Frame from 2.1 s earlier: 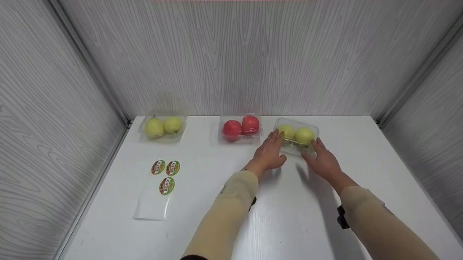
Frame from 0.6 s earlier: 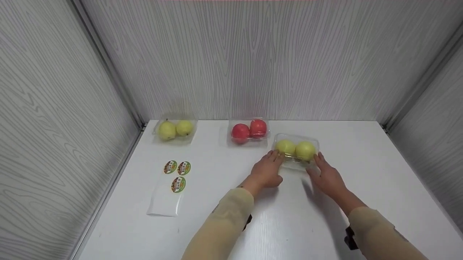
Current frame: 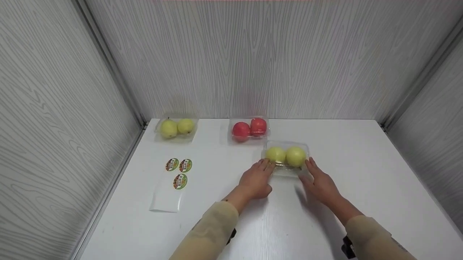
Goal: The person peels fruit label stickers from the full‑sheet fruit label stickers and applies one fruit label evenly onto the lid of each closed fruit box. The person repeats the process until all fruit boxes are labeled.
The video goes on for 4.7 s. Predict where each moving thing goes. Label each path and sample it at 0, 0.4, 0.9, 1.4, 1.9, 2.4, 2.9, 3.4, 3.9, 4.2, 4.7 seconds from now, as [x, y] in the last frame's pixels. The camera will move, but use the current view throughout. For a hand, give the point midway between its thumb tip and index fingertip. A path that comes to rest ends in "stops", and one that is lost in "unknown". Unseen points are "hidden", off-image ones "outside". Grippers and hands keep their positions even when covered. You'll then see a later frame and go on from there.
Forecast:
clear plastic box of two yellow pears: [286, 158] [278, 161] [271, 164] [266, 165] [266, 165] [266, 165] [265, 168] [264, 174] [263, 176] stops
left hand: [268, 170] [260, 175] [252, 179] [250, 177] [252, 158] [252, 158] [251, 162] [249, 167] [248, 169] unknown
right hand: [300, 164] [294, 167] [286, 170] [281, 170] [279, 159] [279, 160] [278, 165] [276, 169] [276, 171] stops

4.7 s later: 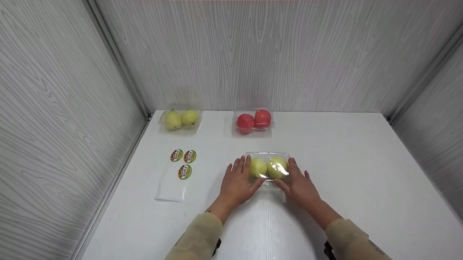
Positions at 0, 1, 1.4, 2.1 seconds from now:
left hand: [252, 163] [230, 145] [186, 144] [162, 156]
right hand: [280, 166] [271, 157] [235, 160] [187, 190]

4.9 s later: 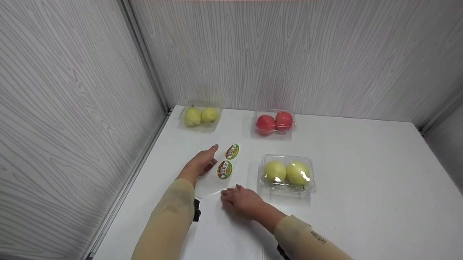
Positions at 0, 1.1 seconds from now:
left hand: [214, 152] [211, 134]

